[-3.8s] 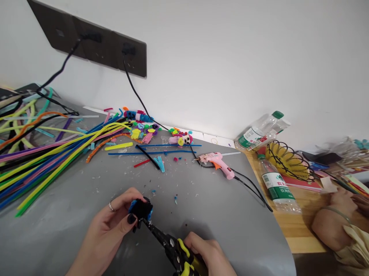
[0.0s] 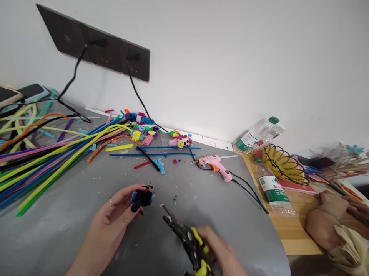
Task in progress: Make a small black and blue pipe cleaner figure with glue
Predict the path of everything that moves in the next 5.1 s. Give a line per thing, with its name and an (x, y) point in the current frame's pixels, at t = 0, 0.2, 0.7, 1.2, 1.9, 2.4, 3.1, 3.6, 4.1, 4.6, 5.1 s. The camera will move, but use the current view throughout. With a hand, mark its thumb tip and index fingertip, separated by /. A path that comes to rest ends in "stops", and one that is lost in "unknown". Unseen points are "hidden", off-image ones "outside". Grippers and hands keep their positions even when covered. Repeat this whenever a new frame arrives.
black and blue pipe cleaner piece: (142, 198) (140, 196) (136, 201) (153, 219) (156, 242) (155, 240) (153, 238) (154, 238) (158, 246) (152, 242) (151, 243)
black and yellow wire cutters: hidden (200, 200) (199, 185) (204, 190) stops
left hand: (140, 199)/(142, 188) (140, 199)/(140, 189) (135, 200)/(131, 190) (156, 226)/(147, 209) (151, 238)/(147, 240) (148, 234)/(144, 236) (148, 233)/(143, 235) (147, 232)/(143, 234) (152, 236)/(149, 241) (154, 241)/(157, 235) (152, 236)/(155, 237)

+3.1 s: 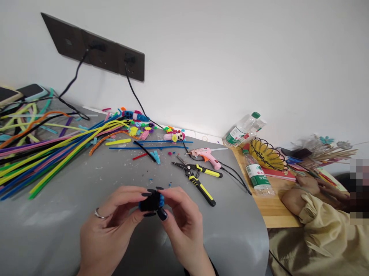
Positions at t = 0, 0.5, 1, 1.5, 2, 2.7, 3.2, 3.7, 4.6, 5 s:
black and blue pipe cleaner piece: (152, 202) (152, 203) (155, 208) (151, 206) (150, 207) (149, 205) (150, 204) (149, 206) (149, 210) (148, 210)
left hand: (147, 202)/(143, 202) (147, 202)/(143, 202) (150, 205)/(148, 205) (152, 209)/(154, 200) (151, 206)/(153, 202) (146, 208)/(149, 202) (149, 206)/(152, 200) (146, 207)/(147, 204) (143, 210)/(149, 208) (143, 207)/(150, 207)
right hand: (161, 211)/(156, 193) (164, 210)/(156, 195) (166, 212)/(158, 202) (157, 209)/(156, 202) (158, 213)/(158, 202) (159, 210)/(155, 201) (157, 209)/(156, 200) (154, 214)/(155, 203) (151, 215)/(156, 208) (150, 216)/(156, 211)

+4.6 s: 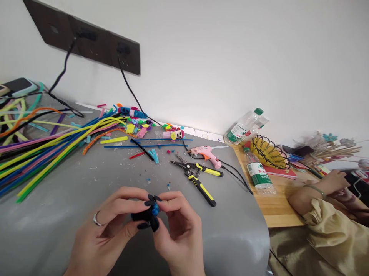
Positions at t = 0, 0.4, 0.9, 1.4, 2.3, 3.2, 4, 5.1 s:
black and blue pipe cleaner piece: (146, 213) (145, 214) (141, 207) (141, 211) (143, 220) (145, 199) (152, 201) (156, 180)
black and yellow wire cutters: (195, 172) (195, 172) (195, 172) (195, 172) (195, 172) (195, 172) (195, 172) (215, 170)
left hand: (140, 213)/(145, 212) (139, 210)/(147, 211) (137, 207)/(141, 197) (141, 206)/(147, 207) (139, 209)/(149, 216) (142, 200)/(146, 193) (146, 202)/(156, 197) (141, 170)/(142, 173)
right hand: (148, 219)/(154, 212) (147, 219)/(153, 215) (147, 217)/(149, 205) (145, 221)/(148, 211) (144, 224)/(149, 222) (155, 209)/(158, 186) (160, 196)/(158, 194) (229, 179)/(223, 179)

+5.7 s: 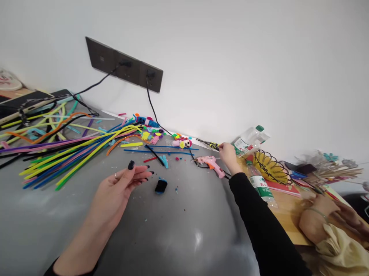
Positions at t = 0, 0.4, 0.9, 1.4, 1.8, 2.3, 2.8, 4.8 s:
black and yellow wire cutters: (211, 145) (208, 145) (217, 151) stops
pink glue gun: (211, 164) (211, 164) (211, 164) (211, 164) (211, 164) (214, 164) (210, 145) (210, 142)
long blue pipe cleaner: (158, 152) (158, 152) (158, 152) (158, 152) (158, 152) (158, 152) (158, 152) (185, 122)
short black pipe cleaner: (155, 155) (155, 155) (155, 155) (155, 155) (155, 155) (157, 158) (159, 157) (137, 123)
left hand: (144, 166)/(143, 169) (150, 167)/(144, 183) (167, 188)/(174, 169) (161, 140)/(178, 147) (166, 142)/(165, 138) (155, 153)/(154, 154) (154, 153)/(151, 155) (132, 116)/(136, 116)
right hand: (213, 146)/(217, 142) (208, 144)/(208, 145) (186, 148)/(190, 155) (194, 142)/(188, 152) (268, 164)/(257, 165) (221, 171)/(223, 175) (203, 146)/(208, 142) (200, 147)/(198, 143)

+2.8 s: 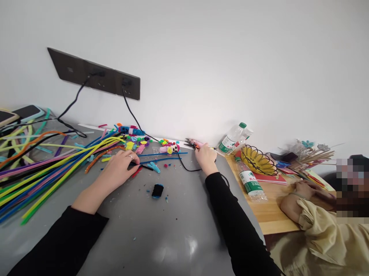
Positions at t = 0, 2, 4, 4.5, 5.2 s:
long blue pipe cleaner: (157, 159) (168, 129) (164, 146) stops
short black pipe cleaner: (146, 166) (117, 134) hidden hidden hidden
left hand: (140, 164)/(137, 166) (111, 129)/(115, 127) (143, 152)/(149, 153) (149, 163)/(152, 166) (150, 154)/(157, 152)
right hand: (192, 149)/(197, 144) (188, 150)/(185, 147) unknown

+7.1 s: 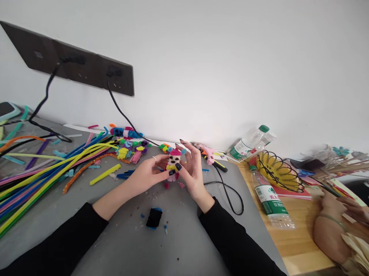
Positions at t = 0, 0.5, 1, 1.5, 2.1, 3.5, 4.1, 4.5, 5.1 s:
pink and white pipe cleaner figure: (174, 163) (160, 159) (162, 159) (163, 160) (160, 162) (150, 152) (142, 152) (139, 162) (157, 163)
left hand: (173, 170)/(173, 156) (162, 163)/(158, 154) (161, 163)/(160, 154) (163, 167)/(161, 155) (162, 163)/(160, 158) (145, 156)/(156, 147) (141, 154)/(152, 143) (142, 154)/(147, 158) (162, 162)/(158, 159)
right hand: (179, 163)/(185, 146) (166, 172)/(167, 158) (170, 167)/(168, 159) (174, 167)/(171, 160) (168, 172)/(168, 160) (162, 178)/(165, 168) (163, 177)/(165, 167) (166, 176)/(165, 167) (165, 176)/(164, 164)

